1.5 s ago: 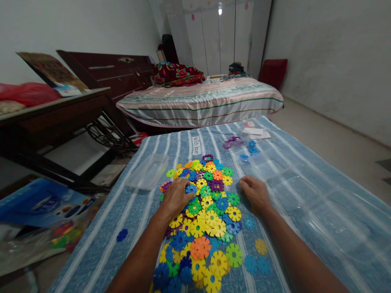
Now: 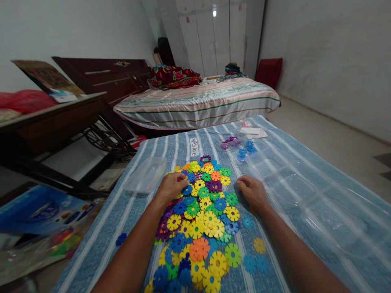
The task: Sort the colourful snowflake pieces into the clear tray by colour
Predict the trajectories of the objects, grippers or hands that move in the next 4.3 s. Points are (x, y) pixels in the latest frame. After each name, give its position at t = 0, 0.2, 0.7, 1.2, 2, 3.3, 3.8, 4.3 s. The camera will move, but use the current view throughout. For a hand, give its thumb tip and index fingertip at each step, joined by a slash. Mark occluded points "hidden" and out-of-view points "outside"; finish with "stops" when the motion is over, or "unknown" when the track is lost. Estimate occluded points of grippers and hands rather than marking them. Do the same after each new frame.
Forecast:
blue snowflake piece: (187, 190) (187, 189) (186, 190) (217, 162) hidden hidden hidden hidden
blue snowflake piece: hidden hidden hidden hidden hidden (225, 176) (220, 167) hidden
left hand: (189, 182)/(187, 184) (188, 191)/(186, 190) (188, 187)/(181, 190) (220, 158)/(215, 159) (192, 181)/(191, 185) (229, 176)/(223, 180) (226, 164)/(223, 169) (176, 198)/(175, 200)

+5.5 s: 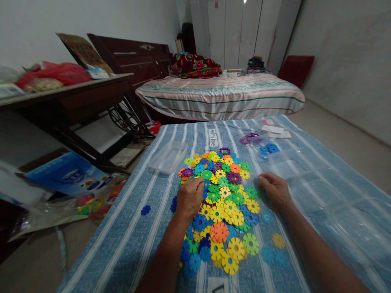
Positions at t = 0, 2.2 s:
blue snowflake piece: (204, 188) (218, 171)
left hand: (201, 183)/(206, 183) (220, 168)/(214, 173)

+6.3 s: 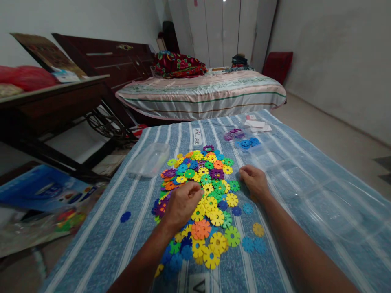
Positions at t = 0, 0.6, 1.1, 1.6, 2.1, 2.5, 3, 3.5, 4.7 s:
flat purple plastic piece: hidden hidden hidden hidden (184, 208) (184, 208) (179, 209) (174, 210) (172, 205)
left hand: (203, 190)/(202, 192) (173, 209)/(174, 208) (182, 214)/(182, 206) (185, 216)/(189, 213) (186, 218)/(187, 219) (179, 211)/(177, 205) (180, 211)/(182, 212) (169, 201)/(171, 209) (165, 196)/(169, 202)

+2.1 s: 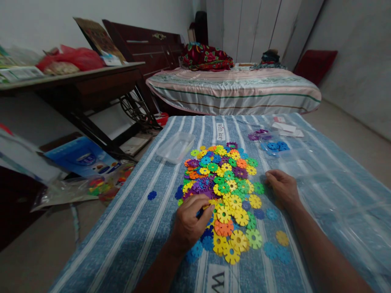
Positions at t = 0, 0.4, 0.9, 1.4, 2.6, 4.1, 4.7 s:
flat purple plastic piece: (209, 195) (209, 195) (204, 196) (199, 196) (195, 191) (264, 135) (264, 135)
left hand: (210, 206)/(211, 207) (202, 198)/(200, 192) (201, 198)/(202, 200) (195, 187)/(195, 194) (190, 182)/(192, 187) (208, 166)/(207, 171) (205, 178)/(207, 178)

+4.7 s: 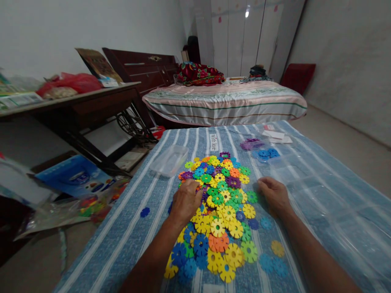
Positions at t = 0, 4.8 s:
left hand: (200, 191)/(202, 190) (261, 131)/(256, 136)

